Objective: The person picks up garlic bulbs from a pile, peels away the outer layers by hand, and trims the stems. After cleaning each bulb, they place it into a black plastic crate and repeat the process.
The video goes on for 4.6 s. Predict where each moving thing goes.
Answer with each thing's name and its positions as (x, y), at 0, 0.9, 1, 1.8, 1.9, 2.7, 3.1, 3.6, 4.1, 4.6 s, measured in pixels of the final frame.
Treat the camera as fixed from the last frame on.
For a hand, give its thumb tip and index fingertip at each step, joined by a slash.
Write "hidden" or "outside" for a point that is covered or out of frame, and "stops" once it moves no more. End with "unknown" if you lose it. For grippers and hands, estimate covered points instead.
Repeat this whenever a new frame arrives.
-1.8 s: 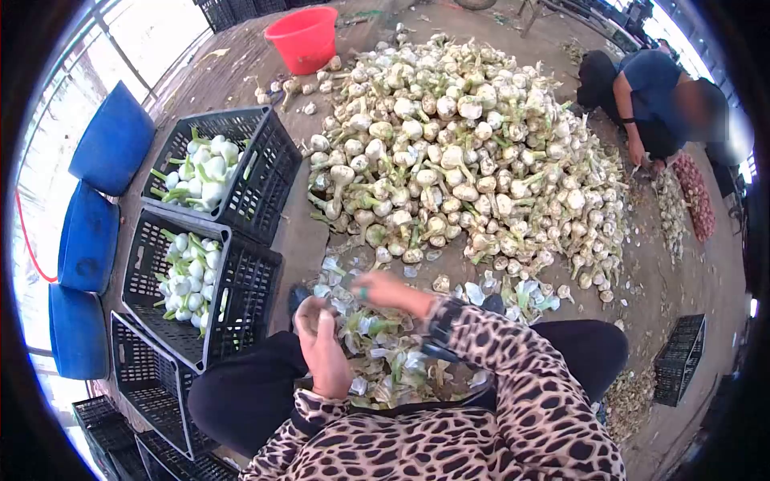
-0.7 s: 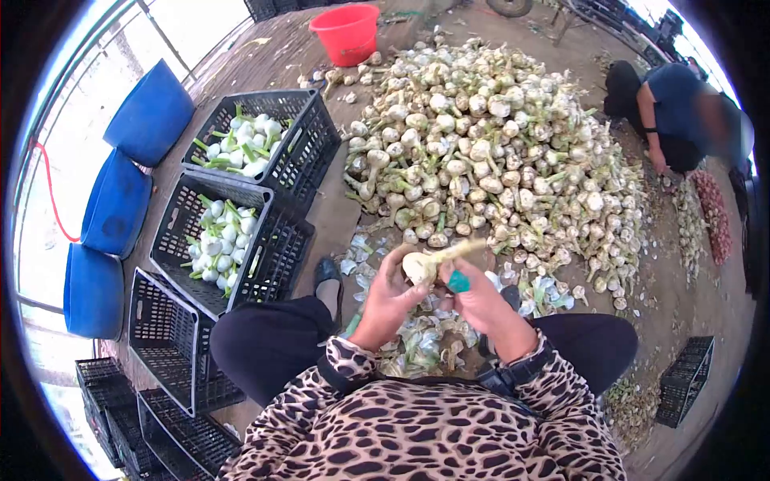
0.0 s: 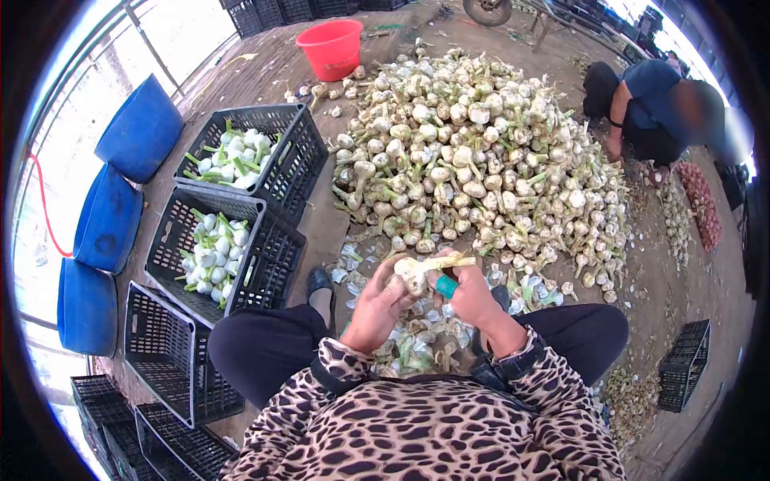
garlic bulb with stem: (411, 274) (420, 272) (421, 272) (432, 276) (432, 275) (425, 273) (426, 279) (430, 278) (428, 288) (420, 279)
left hand: (406, 282)/(403, 256) (409, 276)/(412, 258) (411, 277)/(413, 260) (416, 266)/(439, 258) (416, 268)/(437, 259) (413, 271)/(425, 260) (412, 271)/(429, 267) (412, 268)/(430, 266) (417, 279)/(435, 274) (418, 273)/(425, 268)
right hand: (429, 274)/(426, 267) (441, 271)/(440, 258) (438, 275)/(436, 260) (467, 271)/(463, 259) (477, 261)/(472, 252) (457, 289)/(449, 271) (474, 275)/(473, 257) (456, 287)/(456, 262) (462, 277)/(462, 259) (451, 289)/(447, 274)

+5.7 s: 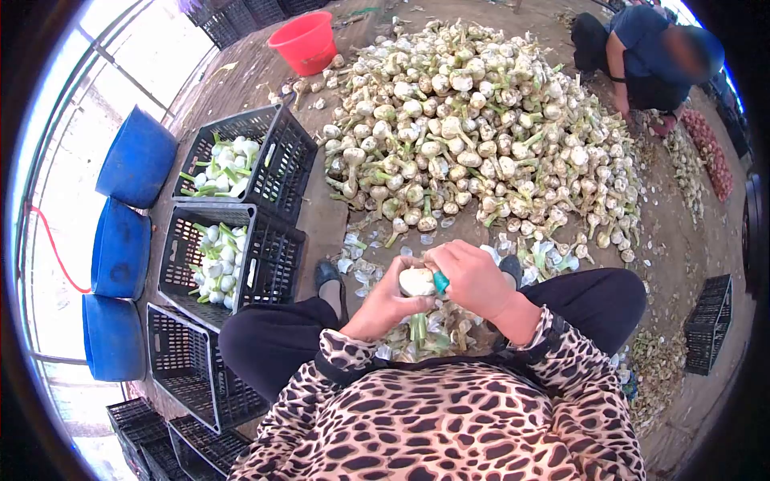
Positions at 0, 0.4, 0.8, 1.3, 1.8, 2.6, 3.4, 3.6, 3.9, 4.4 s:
garlic bulb with stem: (416, 281) (413, 271) (425, 279) (417, 273) (394, 259) (416, 270) hidden hidden hidden hidden
garlic bulb with stem: hidden hidden hidden hidden hidden hidden hidden hidden (392, 201) (414, 254)
left hand: (432, 299)/(422, 267) (424, 281)/(420, 258) (439, 304)/(427, 264) (422, 296)/(422, 255) (403, 277)/(391, 241) (383, 303)/(374, 279) (397, 284)/(387, 286) (405, 275)/(393, 278) (393, 257)/(378, 239) (425, 271)/(415, 232)
right hand: (444, 271)/(436, 257) (439, 281)/(427, 264) (451, 258)/(448, 249) (452, 265)/(450, 253) (449, 263)/(444, 243) (411, 258)/(406, 259) (421, 232)/(425, 221) (402, 202)/(406, 192) (409, 207)/(414, 214) (445, 260)/(452, 221)

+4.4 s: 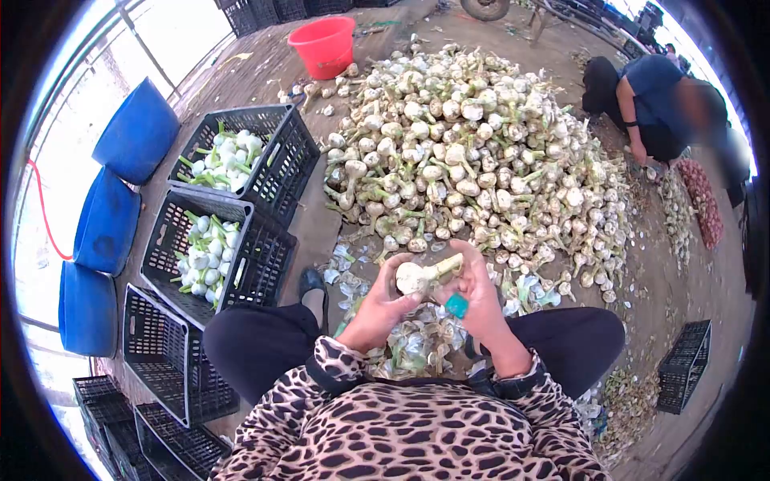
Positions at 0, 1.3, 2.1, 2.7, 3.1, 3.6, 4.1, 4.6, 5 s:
garlic bulb with stem: (411, 278) (419, 290) (424, 283) (431, 294) (406, 284) (402, 293) (407, 290) (411, 309) (398, 296)
left hand: (420, 296)/(414, 256) (427, 311)/(415, 271) (425, 296)/(416, 268) (414, 308)/(429, 271) (390, 281)/(407, 268) (394, 293)/(408, 280) (392, 280)/(411, 277) (418, 334)/(417, 291) (409, 318)/(402, 276)
right hand: (441, 287)/(452, 251) (439, 288)/(439, 280) (451, 280)/(451, 263) (489, 260)/(485, 250) (443, 307)/(445, 285) (437, 299)/(431, 286) (433, 296)/(434, 276) (447, 292)/(446, 278) (425, 308)/(425, 290)

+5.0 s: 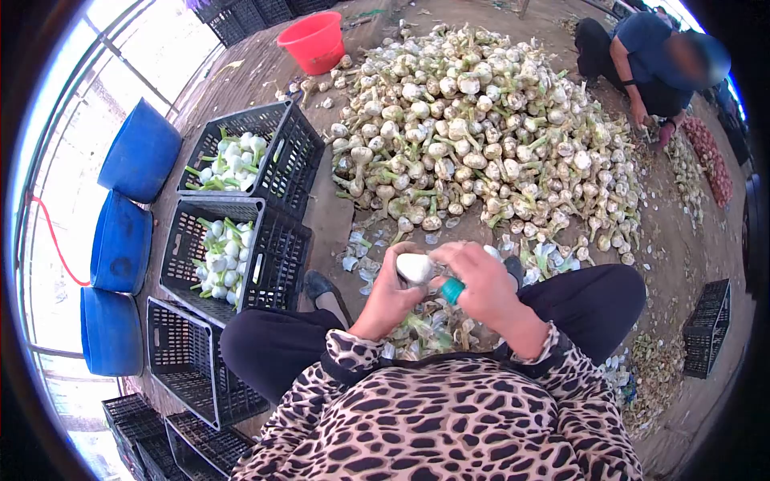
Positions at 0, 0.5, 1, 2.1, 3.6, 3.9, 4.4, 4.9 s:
garlic bulb with stem: hidden hidden hidden hidden (445, 186) (424, 222) (420, 246) (422, 246)
left hand: (428, 289)/(417, 247) (420, 292)/(414, 252) (424, 285)/(412, 247) (383, 253)/(389, 245) (416, 230)/(414, 223) (427, 237)/(414, 211) (429, 271)/(404, 226) (412, 252)/(409, 231)
right hand: (444, 276)/(441, 257) (446, 282)/(440, 273) (442, 283)/(438, 268) (443, 278)/(439, 279) (455, 197)/(455, 177) (447, 228)/(450, 212) (433, 237)/(432, 239) (444, 249)/(440, 243)

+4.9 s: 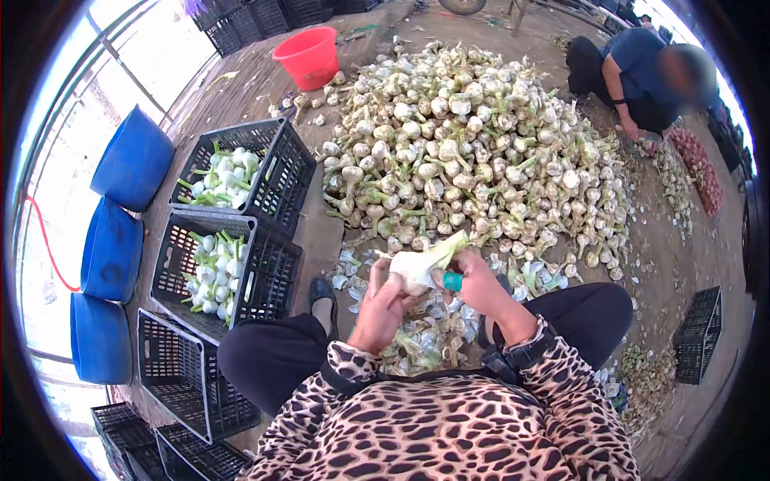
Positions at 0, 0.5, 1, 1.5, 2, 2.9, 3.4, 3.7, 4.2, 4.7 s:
garlic bulb with stem: (411, 271) (405, 267) (415, 277) (406, 277) (401, 282) (421, 298) (406, 283) (433, 284) (297, 232) hidden
left hand: (402, 277)/(399, 256) (415, 273)/(398, 249) (399, 269)/(416, 259) (385, 273)/(409, 264) (389, 274)/(403, 267) (425, 319)/(415, 278) (407, 302)/(389, 267) (379, 287)/(378, 274) (393, 288)/(396, 278) (400, 296)/(405, 288)
right hand: (433, 274)/(430, 268) (428, 270)/(430, 256) (442, 273)/(438, 265) (447, 277)/(449, 258) (431, 283)/(424, 271) (459, 280)/(456, 276) (404, 298)/(402, 263) (434, 268)/(428, 271) (291, 210)/(286, 224) (348, 254)/(352, 256)

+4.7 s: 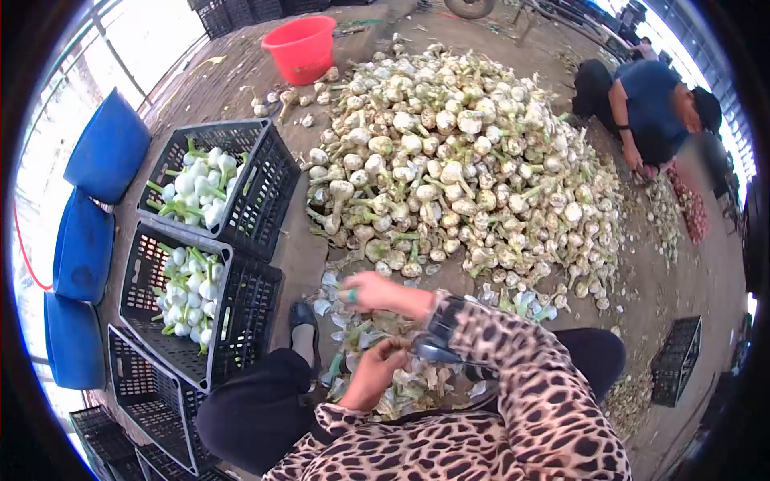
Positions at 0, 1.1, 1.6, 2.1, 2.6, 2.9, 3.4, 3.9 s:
garlic bulb with stem: hidden (410, 328) (419, 355) (422, 354) (424, 361) (428, 357) (425, 361) (413, 350)
left hand: (400, 352)/(405, 342) (417, 349)/(398, 304) (443, 392)/(406, 329) (401, 358)/(412, 329) (397, 330)/(438, 339) (412, 344)/(433, 335) (399, 345)/(431, 345) (396, 338)/(413, 326)
right hand: (338, 297)/(342, 296) (443, 317)/(437, 309) (434, 346)/(426, 339) (445, 353)/(443, 338) (448, 372)/(439, 361) (450, 361)/(441, 348) (519, 316)/(504, 318) (432, 363)/(435, 347)

